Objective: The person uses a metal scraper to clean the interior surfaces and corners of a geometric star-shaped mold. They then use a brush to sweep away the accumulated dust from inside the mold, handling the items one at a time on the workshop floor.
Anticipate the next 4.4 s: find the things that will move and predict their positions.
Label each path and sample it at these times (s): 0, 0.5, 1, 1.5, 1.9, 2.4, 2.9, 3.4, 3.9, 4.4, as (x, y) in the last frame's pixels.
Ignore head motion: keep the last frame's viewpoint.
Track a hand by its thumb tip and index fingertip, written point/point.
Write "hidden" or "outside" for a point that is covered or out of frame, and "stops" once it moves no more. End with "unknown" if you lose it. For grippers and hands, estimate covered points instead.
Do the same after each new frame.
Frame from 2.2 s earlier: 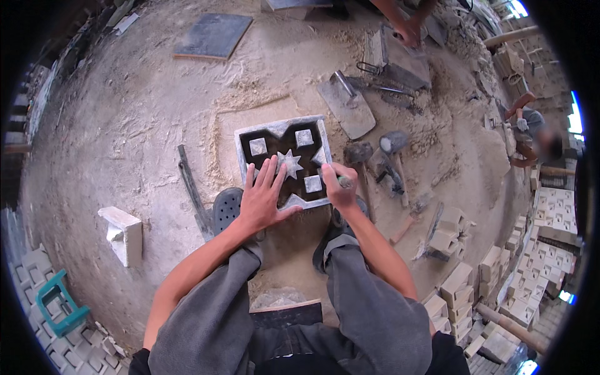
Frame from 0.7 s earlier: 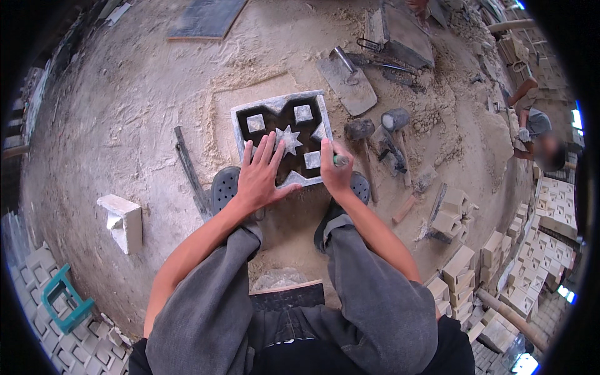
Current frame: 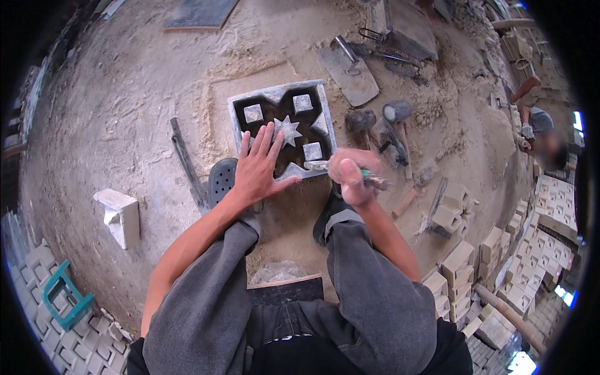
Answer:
green-handled brush: (345, 172) (322, 164) (321, 164) (310, 168) (319, 167) (332, 165) (331, 157) (323, 155) (317, 161) (303, 137)
right hand: (339, 161)/(343, 176) (308, 153)/(315, 167) (307, 158)/(314, 167) (297, 162)/(308, 171) (306, 158)/(308, 167) (321, 152)/(321, 163) (321, 143)/(328, 160) (315, 136)/(322, 157) (299, 141)/(302, 158) (286, 132)/(292, 142)

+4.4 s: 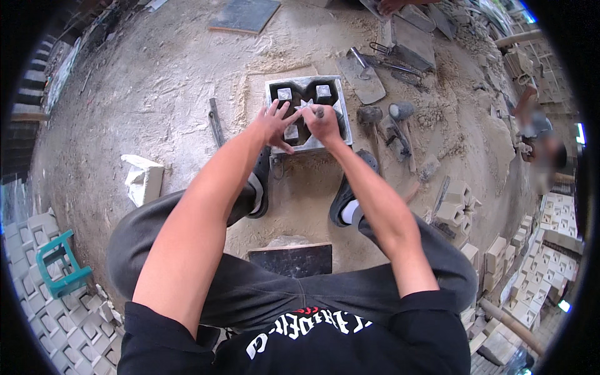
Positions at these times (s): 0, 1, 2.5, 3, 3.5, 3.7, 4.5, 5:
green-handled brush: (318, 112) (451, 169) (372, 165) (376, 165) (358, 140) stops
long flat metal scraper: (217, 123) (217, 123) (217, 139) (216, 138) (210, 100) (233, 67) (323, 99) (307, 100)
thin metal rod with bent end: (214, 131) hidden (215, 148) (211, 151) (223, 123) (232, 104) stops
left hand: (290, 155)/(301, 112) (165, 253)/(153, 242) (222, 132)/(212, 136) (218, 131)/(207, 134) (210, 108)/(203, 98) (235, 90)/(232, 74) (281, 99)/(279, 97) (294, 162)/(267, 119)
right hand: (305, 108)/(309, 119) (427, 130)/(435, 156) (367, 168)/(373, 164) (370, 169)/(377, 165) (355, 114)/(354, 107) (310, 74)/(306, 52) (357, 77)/(358, 106) (330, 99)/(328, 120)

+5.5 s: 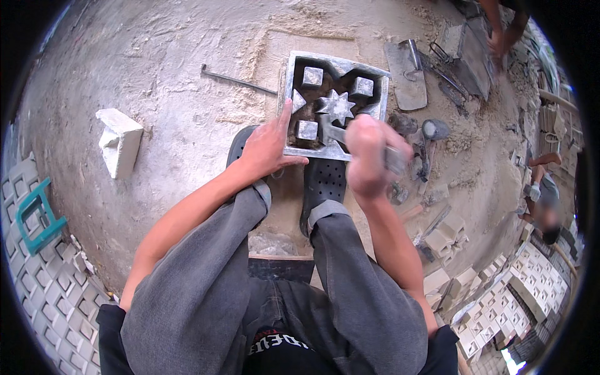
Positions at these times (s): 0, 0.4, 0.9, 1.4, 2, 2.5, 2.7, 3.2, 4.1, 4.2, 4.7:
long flat metal scraper: (356, 142) (364, 144) (367, 140) (372, 149) (354, 131) (366, 130) (361, 147) (364, 132) (366, 132) (359, 146) (353, 131)
right hand: (371, 119)/(367, 152) (374, 121)/(371, 143) (370, 113)/(366, 138) (349, 129)/(355, 152) (333, 111)/(343, 131) (345, 107)/(350, 131) (339, 126)/(345, 145) (342, 117)/(348, 137) (337, 114)/(349, 137) (334, 124)/(344, 143) (325, 117)/(337, 136)

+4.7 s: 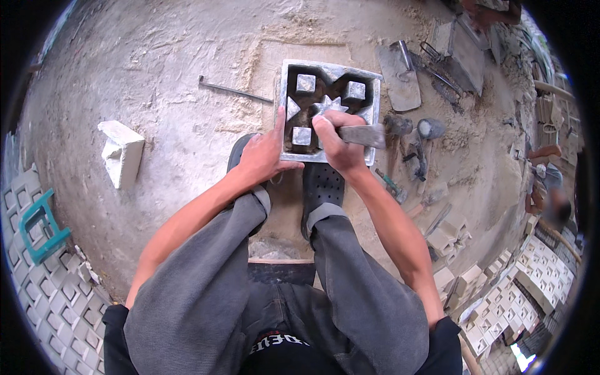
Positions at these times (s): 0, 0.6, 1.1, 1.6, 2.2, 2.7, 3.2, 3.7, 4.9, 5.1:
long flat metal scraper: (343, 134) (349, 153) (349, 142) (353, 127) (348, 136) (351, 129) (345, 145) (347, 140) (329, 130) (342, 128)
right hand: (315, 123)/(328, 140) (322, 131)/(330, 149) (323, 121)/(331, 139) (331, 112)/(340, 134) (323, 113)/(328, 133) (331, 108)/(332, 130) (345, 126)/(337, 142) (381, 118)/(365, 152) (323, 115)/(331, 131) (335, 109)/(355, 135)

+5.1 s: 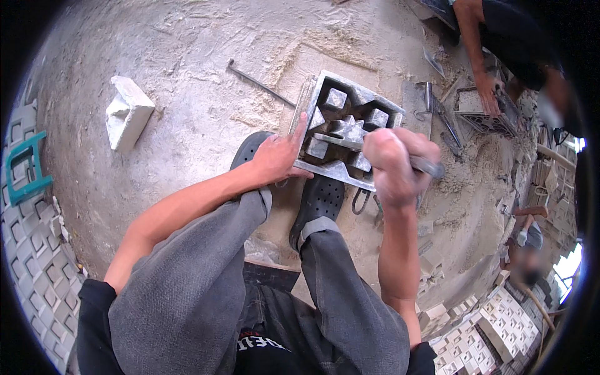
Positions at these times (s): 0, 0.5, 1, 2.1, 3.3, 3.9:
long flat metal scraper: (375, 152) (361, 154) (358, 148) (368, 152) (359, 187) (368, 190)
right hand: (375, 133)/(384, 161) (354, 134)/(365, 163) (337, 129)/(349, 150) (373, 132)/(368, 152) (342, 200)/(369, 203) (365, 190)/(371, 201)

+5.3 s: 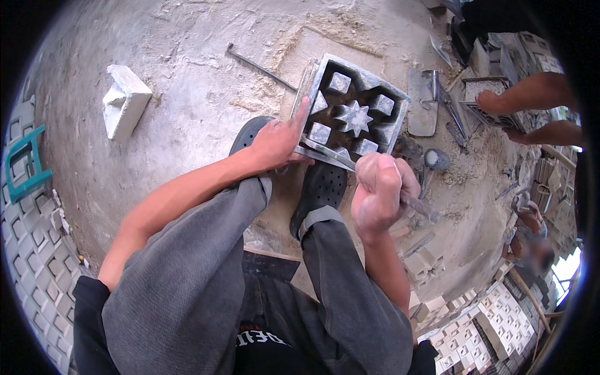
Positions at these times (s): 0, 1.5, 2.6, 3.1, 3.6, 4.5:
long flat metal scraper: (369, 174) (351, 172) (366, 155) (328, 167) (297, 173) (338, 149)
left hand: (312, 165)/(301, 99) (315, 166)/(302, 99) (311, 165)/(297, 100) (312, 157)/(301, 100) (299, 150)/(297, 110) (295, 154)/(299, 137)
right hand: (383, 159)/(377, 185) (349, 154)/(348, 173) (392, 156)/(379, 173) (299, 151)/(318, 160) (259, 174)/(281, 182) (313, 134)/(321, 149)

